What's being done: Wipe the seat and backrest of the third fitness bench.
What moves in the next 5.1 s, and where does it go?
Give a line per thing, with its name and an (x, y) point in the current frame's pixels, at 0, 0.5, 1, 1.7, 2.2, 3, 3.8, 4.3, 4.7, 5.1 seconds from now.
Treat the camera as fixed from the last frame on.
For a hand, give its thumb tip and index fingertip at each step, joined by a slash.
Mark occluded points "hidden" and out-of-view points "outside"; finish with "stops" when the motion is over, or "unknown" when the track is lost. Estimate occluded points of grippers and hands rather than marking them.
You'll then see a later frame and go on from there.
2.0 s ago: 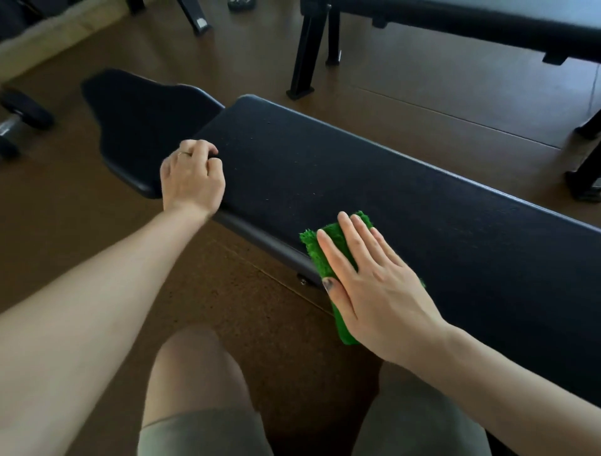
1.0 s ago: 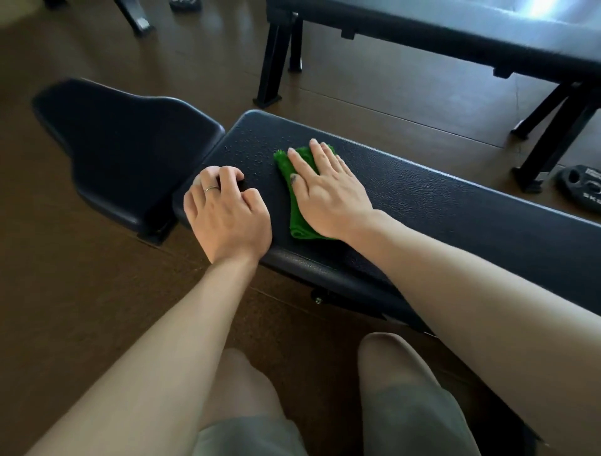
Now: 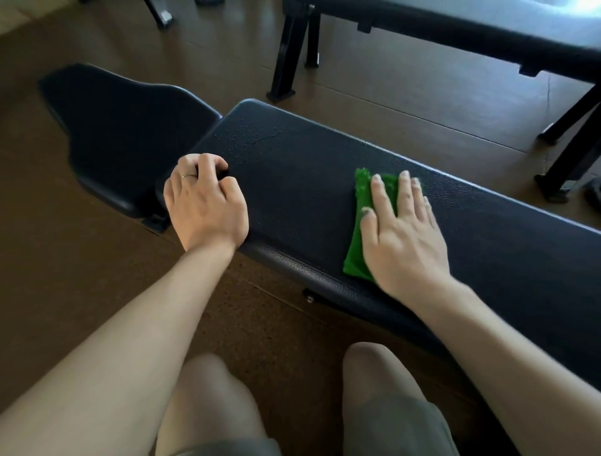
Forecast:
green cleaning cloth: (387, 226) (354, 242) (309, 174) (258, 196) (226, 164) (218, 197) (196, 193) (186, 194) (189, 166) (254, 119)
left hand: (220, 180)/(222, 172) (220, 179)/(223, 171) (207, 159)/(206, 158) (161, 152)/(187, 149) (160, 153)/(187, 148) (141, 181)/(175, 182) (108, 175)/(158, 182) (99, 183)/(146, 183) (125, 180)/(163, 178) (156, 173)/(170, 166)
right hand: (368, 206)/(379, 171) (332, 220)/(340, 181) (288, 160)/(296, 130) (240, 179)/(239, 146) (204, 148)/(199, 125) (182, 192)/(173, 158) (197, 230)/(158, 196) (196, 235)/(163, 209) (165, 139)/(192, 157) (242, 94)/(246, 94)

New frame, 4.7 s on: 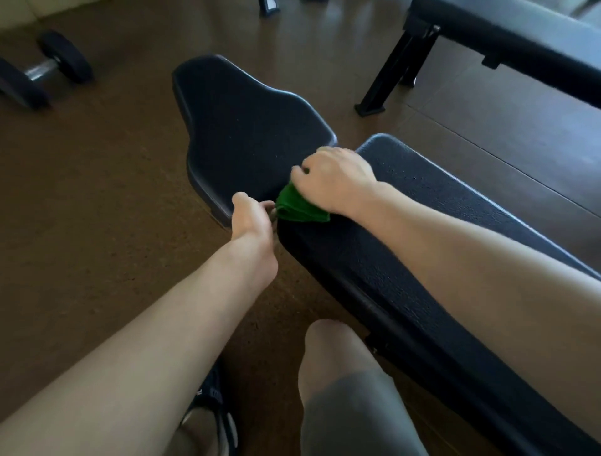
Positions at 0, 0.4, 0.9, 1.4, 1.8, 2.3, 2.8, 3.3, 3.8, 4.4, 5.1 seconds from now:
green cleaning cloth: (308, 195) (384, 156) (398, 166) (430, 186) (366, 189) (352, 186) (330, 166) (224, 153) (238, 149) (231, 147) (267, 184)
left hand: (248, 199)/(283, 204) (282, 200)/(298, 196) (284, 201)/(297, 208) (281, 200)/(293, 207) (279, 201)/(300, 203) (289, 195)/(304, 202) (191, 86)/(177, 67) (168, 97)/(171, 85) (182, 98)/(172, 84) (190, 99)/(174, 83) (189, 101)/(175, 82)
right hand: (296, 163)/(311, 184) (385, 130)/(382, 127) (398, 145)/(404, 129) (434, 166)/(440, 157) (346, 181)/(363, 148) (330, 174)/(353, 146) (321, 150)/(331, 139) (207, 140)/(236, 122) (227, 133)/(254, 118) (214, 130)/(240, 113) (265, 168)/(297, 163)

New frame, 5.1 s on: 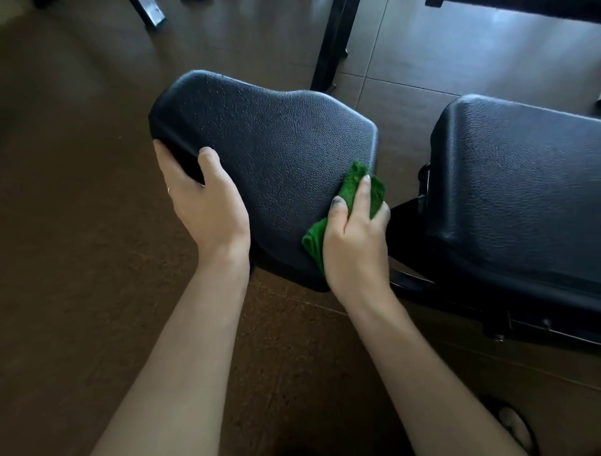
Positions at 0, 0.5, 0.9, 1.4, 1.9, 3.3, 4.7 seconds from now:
green cleaning cloth: (346, 216) (346, 232) (348, 203) (277, 118) (234, 116) (261, 103) (228, 192)
left hand: (202, 150)/(158, 130) (202, 151)/(156, 133) (201, 149)/(155, 134) (168, 164)/(160, 141) (164, 163)/(159, 142) (165, 172)/(164, 149) (133, 167)/(170, 143)
right hand: (342, 197)/(368, 174) (346, 212)/(376, 189) (344, 189)/(369, 170) (258, 105)/(265, 75) (217, 110)/(208, 69) (247, 71)/(250, 87) (212, 214)/(192, 180)

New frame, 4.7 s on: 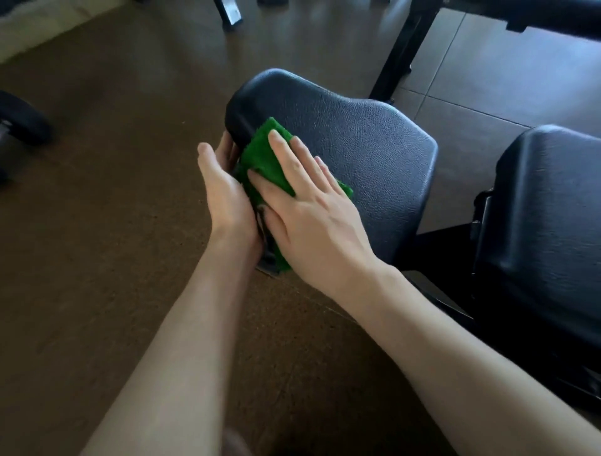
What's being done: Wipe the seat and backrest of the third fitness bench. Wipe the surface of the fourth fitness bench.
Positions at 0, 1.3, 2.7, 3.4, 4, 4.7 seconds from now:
green cleaning cloth: (286, 183) (361, 179) hidden hidden outside outside
left hand: (207, 147)/(240, 131) (269, 145)/(251, 169) unknown
right hand: (269, 202)/(256, 167) (369, 157)/(364, 134) unknown

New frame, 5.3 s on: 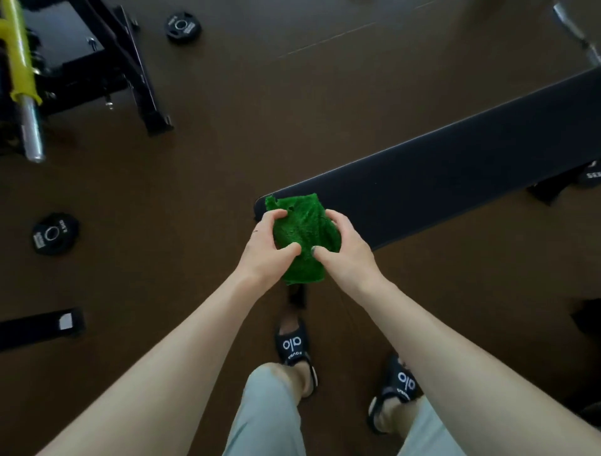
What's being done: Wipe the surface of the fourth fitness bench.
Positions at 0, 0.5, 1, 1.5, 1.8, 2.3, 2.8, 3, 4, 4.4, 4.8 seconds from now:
green cleaning cloth: (301, 237) (305, 225) (307, 218) (301, 208) (312, 245) (298, 212) (289, 194) (280, 197) (266, 237) (279, 259) (323, 259)
left hand: (297, 244)/(286, 208) (322, 235)/(306, 215) (319, 225)/(307, 207) (312, 206)/(298, 192) (320, 251)/(313, 237) (308, 214)/(298, 196) (295, 193)/(289, 178) (283, 197)/(278, 183) (263, 236)/(256, 233) (283, 263)/(267, 256) (335, 267)/(327, 252)
right hand: (318, 247)/(325, 209) (341, 228)/(337, 214) (341, 227)/(340, 208) (342, 227)/(340, 208) (342, 227)/(340, 209) (341, 227)/(339, 207) (337, 224)/(336, 205) (338, 224)/(336, 204) (336, 225)/(337, 205) (337, 225)/(337, 206) (341, 221)/(336, 205)

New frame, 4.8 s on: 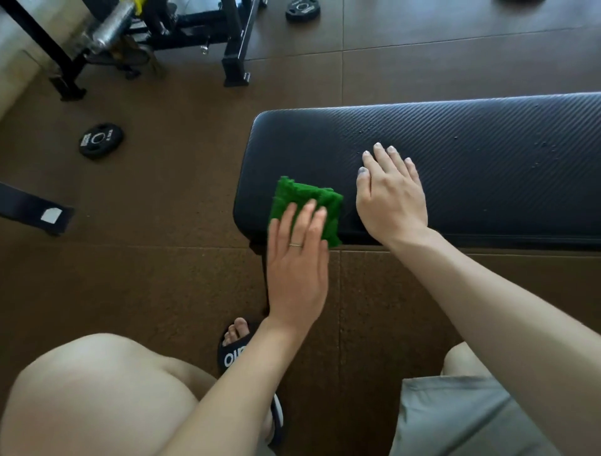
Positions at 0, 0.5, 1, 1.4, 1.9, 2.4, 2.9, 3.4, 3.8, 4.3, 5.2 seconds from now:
green cleaning cloth: (306, 214) (350, 185) (362, 148) (369, 205) (369, 138) (370, 150) (367, 112) (369, 107) (375, 132) (429, 137) (442, 192)
left hand: (321, 237)/(319, 210) (363, 194)/(367, 173) (387, 152)/(389, 123) (396, 227)/(401, 195) (391, 141)/(397, 117) (389, 162)/(403, 142) (388, 100)/(383, 103) (390, 94)/(382, 108) (386, 147)/(399, 124) (455, 149)/(464, 118) (463, 227)/(490, 204)
right hand: (365, 168)/(369, 149) (444, 159)/(443, 148) (442, 158)/(443, 147) (445, 160)/(443, 147) (444, 160)/(442, 148) (444, 158)/(442, 146) (449, 156)/(449, 144) (447, 156)/(450, 144) (470, 156)/(478, 148) (527, 182)/(555, 159) (540, 173)/(558, 158)

